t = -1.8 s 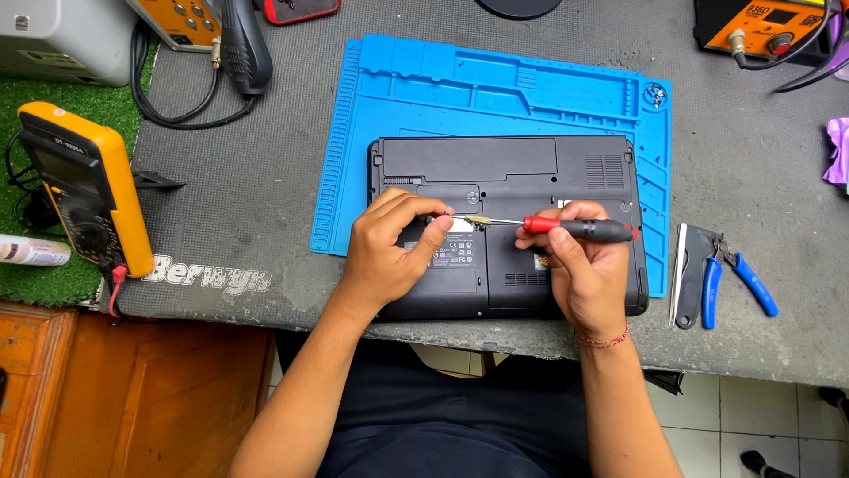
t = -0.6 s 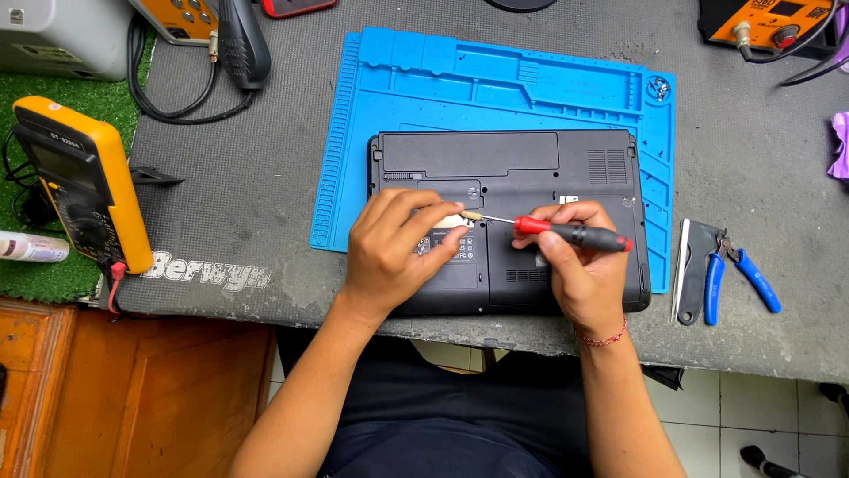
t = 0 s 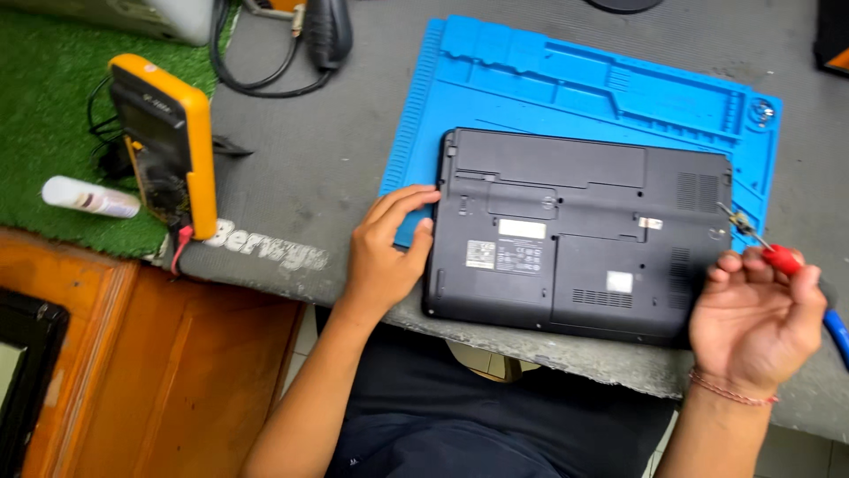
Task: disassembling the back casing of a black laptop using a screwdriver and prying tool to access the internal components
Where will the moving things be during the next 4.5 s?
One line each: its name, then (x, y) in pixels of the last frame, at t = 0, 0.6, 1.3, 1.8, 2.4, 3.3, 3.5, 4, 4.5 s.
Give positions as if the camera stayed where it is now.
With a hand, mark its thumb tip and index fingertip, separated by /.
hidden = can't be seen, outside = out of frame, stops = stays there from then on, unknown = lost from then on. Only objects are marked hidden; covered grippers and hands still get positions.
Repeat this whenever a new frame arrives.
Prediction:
red and black screwdriver: (791, 264) (782, 256) (790, 272) (788, 272) (787, 266) (800, 326) (783, 329) (804, 325) outside
left hand: (423, 218)/(438, 198) (430, 228)/(433, 178) (425, 231)/(434, 174) (439, 233)/(439, 187) (438, 302)/(437, 255) (464, 275)/(425, 220) (449, 251)/(412, 198) (468, 249)/(433, 197) (472, 253)/(439, 204)
right hand: (810, 270)/(779, 264) (797, 272)/(779, 267) (813, 278)/(782, 270) (810, 279)/(784, 269) (813, 276)/(782, 266) (776, 322)/(772, 314) (755, 332)/(747, 323) (796, 327)/(802, 312) outside

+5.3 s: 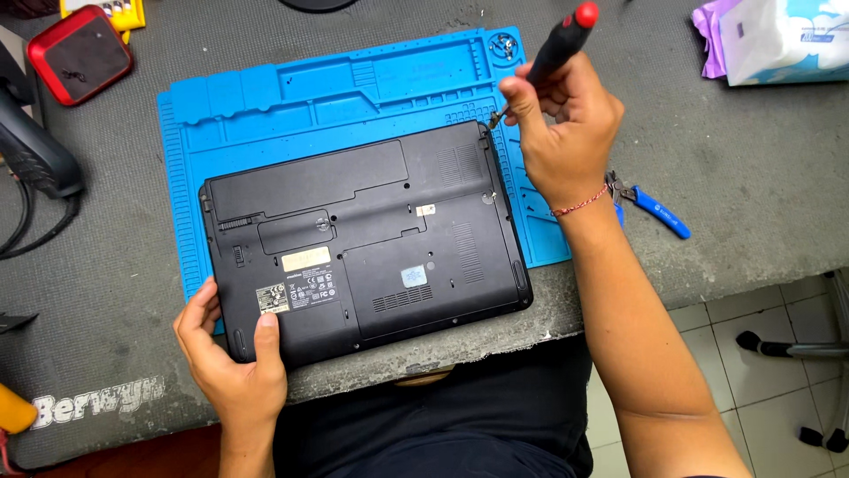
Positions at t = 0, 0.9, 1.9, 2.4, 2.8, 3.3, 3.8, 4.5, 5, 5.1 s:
red and black screwdriver: (544, 66) (525, 66) (521, 72) (523, 66) (525, 61) (523, 57) (524, 78) (526, 36) (587, 42) (589, 43)
left hand: (263, 318)/(208, 287) (406, 182)/(385, 118) (498, 65)/(604, 18) (565, 19)/(610, 8) (613, 68)/(509, 13) (623, 83)/(517, 37) (632, 88)/outside (563, 30)/outside (468, 73)/(494, 40) (460, 115)/(471, 93)
right hand: (505, 77)/(523, 76) (478, 90)/(510, 87) (500, 89)/(505, 88) (507, 87)/(527, 75) (499, 89)/(505, 77) (483, 108)/(506, 76) (509, 89)/(512, 83) (505, 91)/(508, 54) (567, 57)/(577, 17) (575, 56)/(585, 21)

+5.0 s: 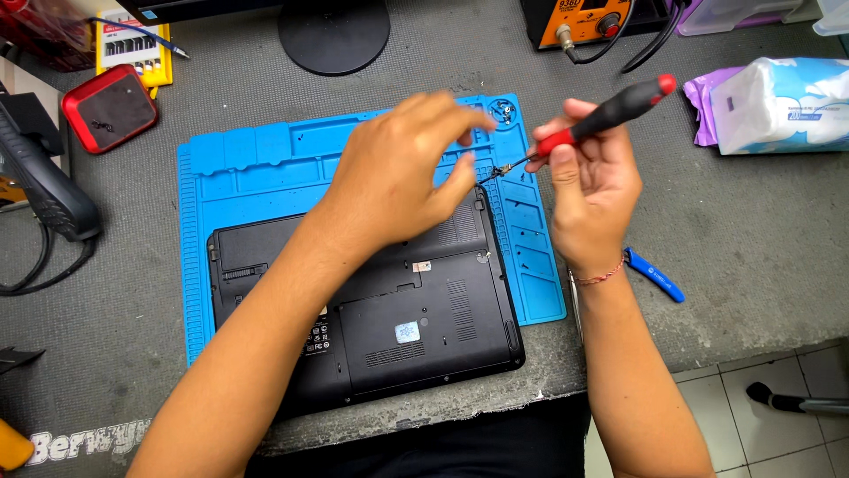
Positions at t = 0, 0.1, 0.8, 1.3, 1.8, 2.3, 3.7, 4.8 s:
red and black screwdriver: (577, 131) (581, 129) (578, 134) (566, 140) (583, 130) (462, 169) (392, 211) (384, 205)
left hand: (464, 158)/(489, 130) (457, 190)/(469, 169) (460, 174)/(462, 168) (481, 184)/(483, 173) (388, 172)/(403, 154) (355, 280)/(338, 201) (340, 234)/(335, 184) (415, 198)/(351, 201)
right hand: (559, 143)/(568, 109) (567, 140)/(577, 109) (569, 138)/(578, 120) (557, 147)/(564, 126) (578, 132)/(586, 107) (439, 188)/(451, 162) (376, 237)/(394, 224) (377, 251)/(377, 225)

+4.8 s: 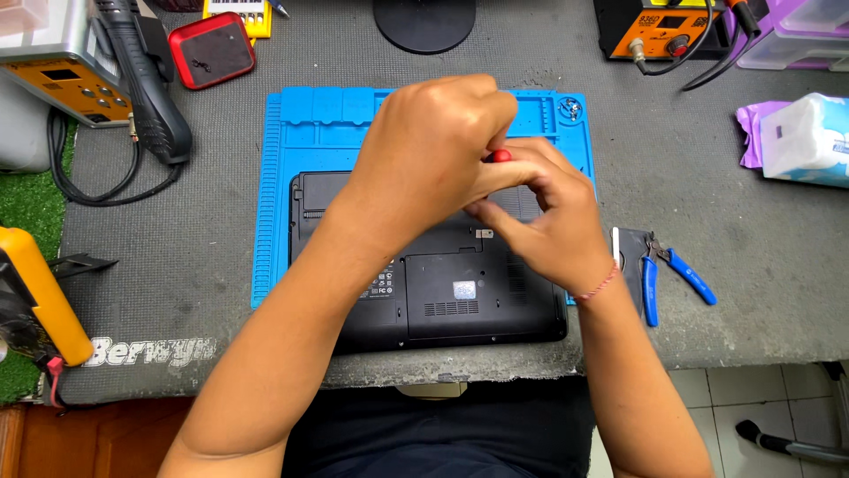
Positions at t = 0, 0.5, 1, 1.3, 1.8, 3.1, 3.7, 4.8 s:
red and black screwdriver: (495, 158) (504, 156) (498, 152) (513, 168) (518, 166) (567, 223) (564, 191) (414, 197)
left hand: (529, 152)/(476, 146) (512, 152)/(481, 148) (526, 151)/(505, 150) (519, 180)/(561, 159) (514, 138)/(530, 68) (473, 245)/(473, 243) (375, 238)/(366, 190) (340, 192)/(354, 146)
right hand: (470, 203)/(480, 177) (474, 205)/(477, 186) (460, 203)/(492, 172) (498, 184)/(508, 150) (507, 183)/(518, 150) (560, 224)/(587, 210) (560, 190)/(601, 166) (380, 216)/(412, 203)

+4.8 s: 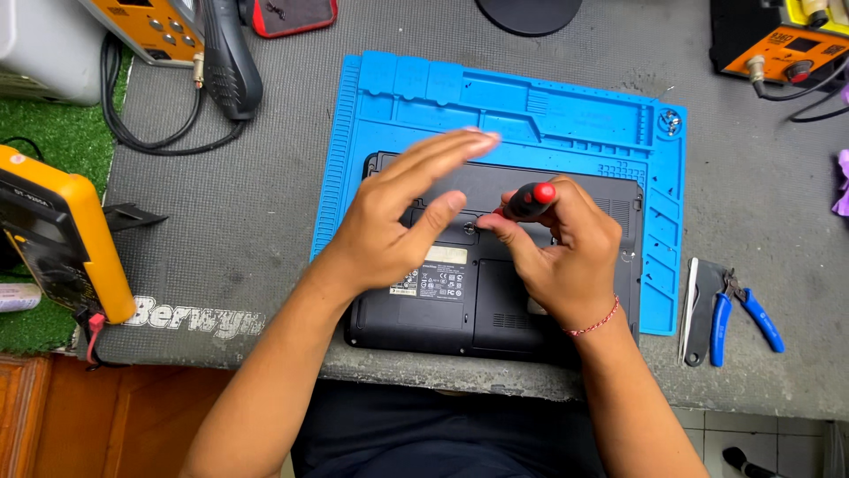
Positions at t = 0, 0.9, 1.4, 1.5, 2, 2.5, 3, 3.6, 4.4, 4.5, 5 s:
red and black screwdriver: (523, 206) (524, 208) (514, 187) (520, 198) (520, 195) (519, 200) (512, 189) (530, 188) (639, 188) (638, 186) (641, 212)
left hand: (463, 196)/(488, 146) (541, 188)/(555, 199) (580, 192)/(491, 185) (613, 215)/(510, 193) (599, 225)/(502, 196) (612, 252)/(547, 190) (608, 257)/(593, 147) (526, 193)/(600, 167) (484, 233)/(500, 209) (496, 238)/(503, 210) (504, 223)/(506, 215)
right hand: (480, 221)/(518, 212) (493, 215)/(521, 198) (479, 242)/(500, 179) (500, 212)/(512, 205) (493, 218)/(510, 194) (503, 214)/(512, 190) (515, 222)/(509, 206) (509, 212)/(530, 167) (646, 187)/(682, 139) (646, 187)/(680, 139) (639, 218)/(679, 195)

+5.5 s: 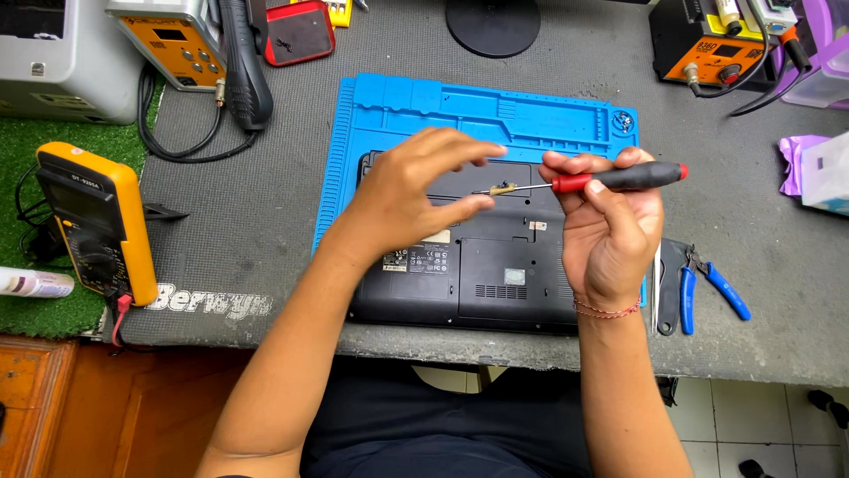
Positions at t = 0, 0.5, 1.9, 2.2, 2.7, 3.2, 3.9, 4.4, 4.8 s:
red and black screwdriver: (592, 181) (520, 169) (482, 186) (477, 187) (490, 155) (488, 172) (475, 177) (487, 175) (480, 159)
left hand: (492, 199)/(503, 156) (426, 163)/(429, 155) (424, 166)/(423, 158) (433, 166)/(471, 139) (495, 163)/(494, 160) (487, 161)/(519, 152) (474, 153)/(501, 156) (496, 165)/(524, 139) (512, 151)/(449, 151)
right hand: (593, 182)/(621, 161) (495, 180)/(518, 151) (441, 195)/(499, 186) (457, 196)/(487, 195) (462, 197)/(484, 190) (475, 186)/(490, 159) (477, 186)/(476, 153) (480, 182)/(489, 143) (459, 187)/(479, 165)

